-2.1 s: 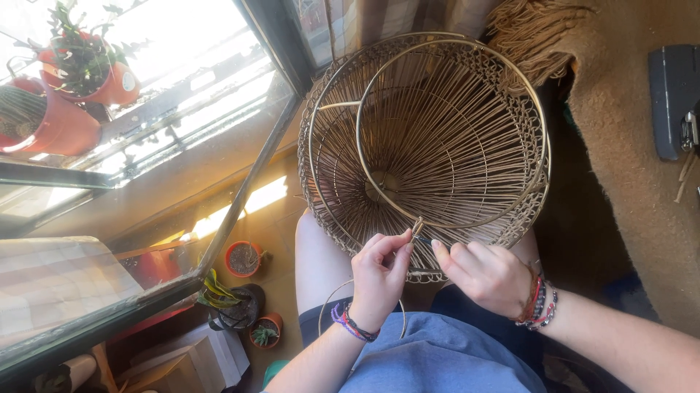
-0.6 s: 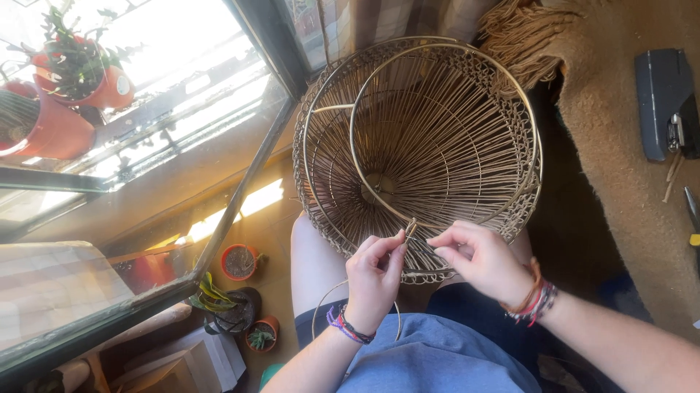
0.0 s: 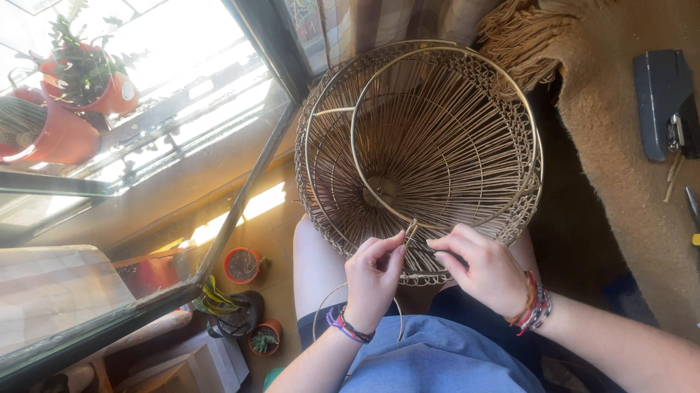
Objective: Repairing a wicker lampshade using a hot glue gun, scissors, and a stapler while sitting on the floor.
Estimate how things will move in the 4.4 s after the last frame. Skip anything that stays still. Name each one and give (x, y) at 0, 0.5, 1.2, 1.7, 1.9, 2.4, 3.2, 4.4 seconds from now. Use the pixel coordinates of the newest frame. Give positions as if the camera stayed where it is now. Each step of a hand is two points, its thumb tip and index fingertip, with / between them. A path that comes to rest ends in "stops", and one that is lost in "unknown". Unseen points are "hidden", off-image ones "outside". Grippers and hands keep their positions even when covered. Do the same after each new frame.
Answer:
wicker lampshade: (419, 162) (418, 162) (435, 160) (428, 157) (435, 156) (431, 157) (421, 144) (419, 133)
loose wicker strand: (319, 310) (320, 307) (411, 300) (412, 295) (417, 298) (324, 290) (328, 279) (325, 268)
black tweezers: (422, 243) (423, 246) (605, 185) outside hidden hidden hidden hidden
dark grey stapler: (664, 105) (664, 105) (664, 105) (664, 105) (672, 97) (657, 146) (452, 263) (450, 259)
left hand: (403, 250)/(405, 237) (403, 245)/(402, 243) (403, 242)/(401, 237) (391, 232)/(389, 226) (396, 231)/(396, 223) (398, 238)/(402, 232) (401, 243)/(402, 246) (405, 245)/(406, 244)
right hand: (443, 257)/(434, 245) (451, 259)/(432, 241) (562, 231)/(565, 207) outside (644, 132)/outside (697, 168)/(616, 148) (457, 288)/(450, 265) (448, 280)/(448, 266)

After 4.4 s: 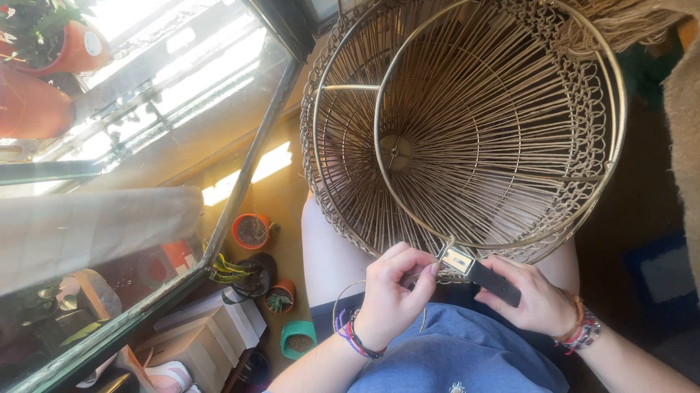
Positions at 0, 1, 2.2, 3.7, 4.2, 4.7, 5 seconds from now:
wicker lampshade: (459, 131) (456, 148) (478, 155) (476, 155) (472, 153) (469, 153) (470, 161)
loose wicker strand: (339, 295) (338, 318) (442, 322) (434, 340) (432, 339) (431, 340) (433, 346)
dark grey stapler: (481, 275) (492, 289) outside stops
yellow and black pliers: outside outside outside (460, 277) (463, 274) (463, 277) (484, 288)
left hand: (434, 270)/(435, 269) (430, 270)/(435, 254) (427, 244)/(420, 246) (431, 264)/(432, 265) (432, 266)/(432, 268) (425, 263)/(432, 269) (435, 277)/(428, 255)
right hand: (477, 297)/(477, 281) (501, 316)/(483, 284) outside (479, 303)/(451, 281) (480, 300)/(461, 262) (483, 308)/(453, 281) (509, 315)/(474, 294)

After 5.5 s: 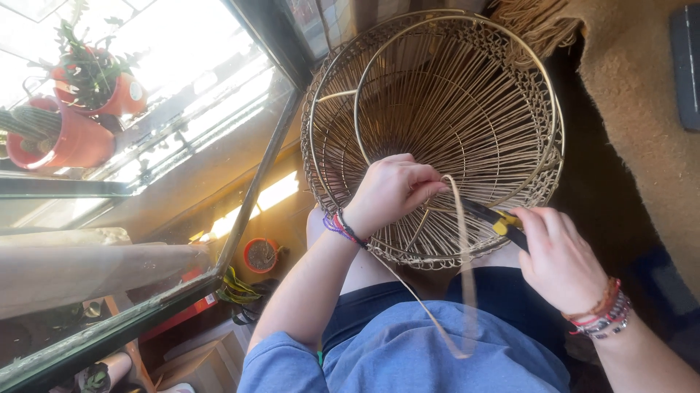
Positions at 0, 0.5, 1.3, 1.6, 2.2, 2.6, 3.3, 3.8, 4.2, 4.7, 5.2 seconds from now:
loose wicker strand: (465, 351) (540, 324) (537, 325) (559, 307) (547, 317) (557, 307) (564, 297) (566, 292) (576, 295) (577, 294) (486, 341)
yellow and black pliers: (502, 224) (485, 222) (489, 219) (489, 218) (488, 216) (502, 231) (486, 226) (502, 218) (503, 216) (497, 217) (496, 240)
left hand: (446, 189)/(436, 186) (444, 186)/(437, 185) (443, 189)/(432, 187) (442, 191)/(430, 191) (441, 190)/(429, 189) (444, 188)/(432, 186) (445, 187)/(433, 186) (447, 191)/(433, 187) (457, 191)/(443, 187) (458, 190)/(444, 190) (422, 268)/(427, 259)
right hand: (529, 248)/(517, 209) (512, 235)/(502, 200) (521, 234)/(507, 201) (523, 223)/(509, 199) (521, 220)/(505, 198) (519, 254)/(496, 249) (505, 250)/(494, 244) (528, 238)/(511, 210) (540, 241)/(516, 208) (529, 220)/(513, 203) (528, 261)/(510, 222)

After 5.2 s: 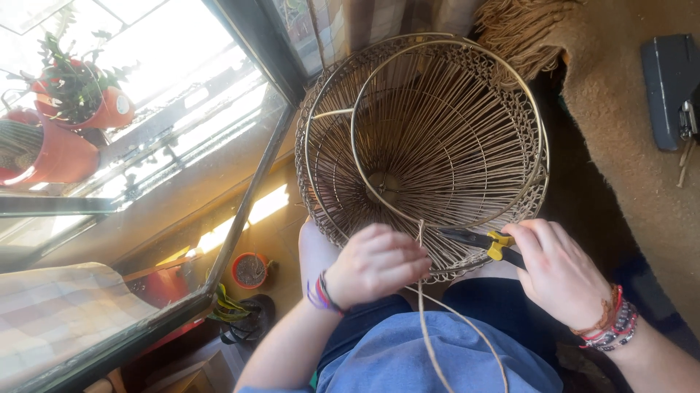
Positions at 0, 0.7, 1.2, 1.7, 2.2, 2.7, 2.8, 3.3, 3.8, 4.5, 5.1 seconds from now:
loose wicker strand: (487, 344) (476, 383) (502, 333) stops
yellow and black pliers: (497, 245) (448, 240) (526, 256) (694, 252) (679, 256) outside outside outside stops
left hand: (428, 273)/(432, 263) (403, 268)/(405, 263) (433, 285)/(450, 276) (695, 285)/(698, 277) outside outside outside outside outside outside outside
right hand: (526, 265)/(509, 227) (467, 258)/(457, 253) (533, 279)/(526, 263) (674, 272)/outside (661, 272)/outside (694, 232)/outside (696, 200)/outside outside outside outside outside

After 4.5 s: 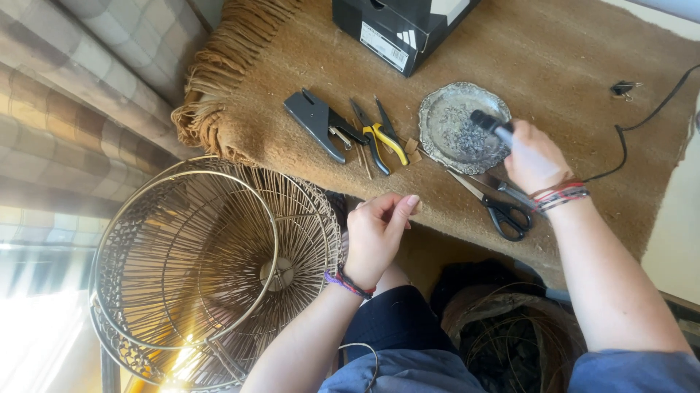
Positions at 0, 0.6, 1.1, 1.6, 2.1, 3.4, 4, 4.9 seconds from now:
black hot glue gun: (494, 127) (494, 191) (468, 215) (472, 214) (472, 212) (460, 201) (409, 213) (400, 223)
translucent glue stick: (530, 156) (581, 163) (553, 183) (553, 184) (553, 183) (541, 162) (521, 190) (492, 218)
small brown paper piece: (418, 204) (397, 219) (390, 227) (390, 226) (390, 226) (380, 219) (446, 254) (428, 283)
left hand: (414, 200)/(414, 210) (391, 214)/(394, 234) (382, 219)/(387, 246) (384, 220)/(387, 241) (383, 221)/(384, 241) (374, 211)/(375, 229) (442, 243)/(454, 259) (429, 274)/(427, 282)
right hand: (514, 152)/(515, 127) (505, 212)/(494, 206) (476, 234)/(481, 199) (478, 235)/(484, 202) (480, 233)/(485, 203) (468, 221)/(470, 203) (443, 217)/(439, 198) (458, 226)/(454, 216)

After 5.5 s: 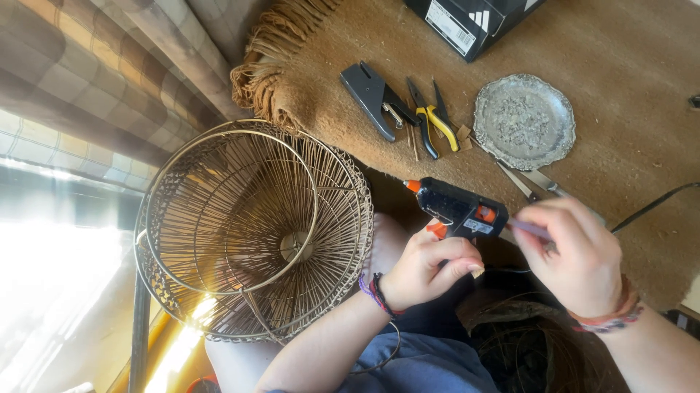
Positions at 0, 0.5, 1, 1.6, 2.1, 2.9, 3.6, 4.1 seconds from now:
black hot glue gun: (460, 209) (464, 210) (445, 197) (515, 189) (505, 221) (494, 219) (480, 209) (467, 201)
translucent glue stick: (530, 229) (537, 213) (545, 195) (618, 191) (593, 208) (576, 200) (566, 183) (577, 221)
small brown paper piece: (477, 272) (481, 274) (474, 253) (441, 234) (408, 222) (404, 218) (384, 217) (393, 236)
left hand: (480, 265)/(475, 269) (483, 267)/(480, 273) (474, 244)/(472, 253) (438, 230)/(438, 235) (406, 216)/(399, 222) (402, 212)/(393, 222) (381, 214)/(382, 215) (389, 235)/(388, 211)
right hand: (518, 226)/(524, 218) (518, 225)/(511, 242) (520, 239)/(522, 233) (528, 207)/(506, 187) (507, 244)/(517, 209) (501, 241)/(510, 208) (487, 230)/(479, 209) (470, 228)/(481, 193)

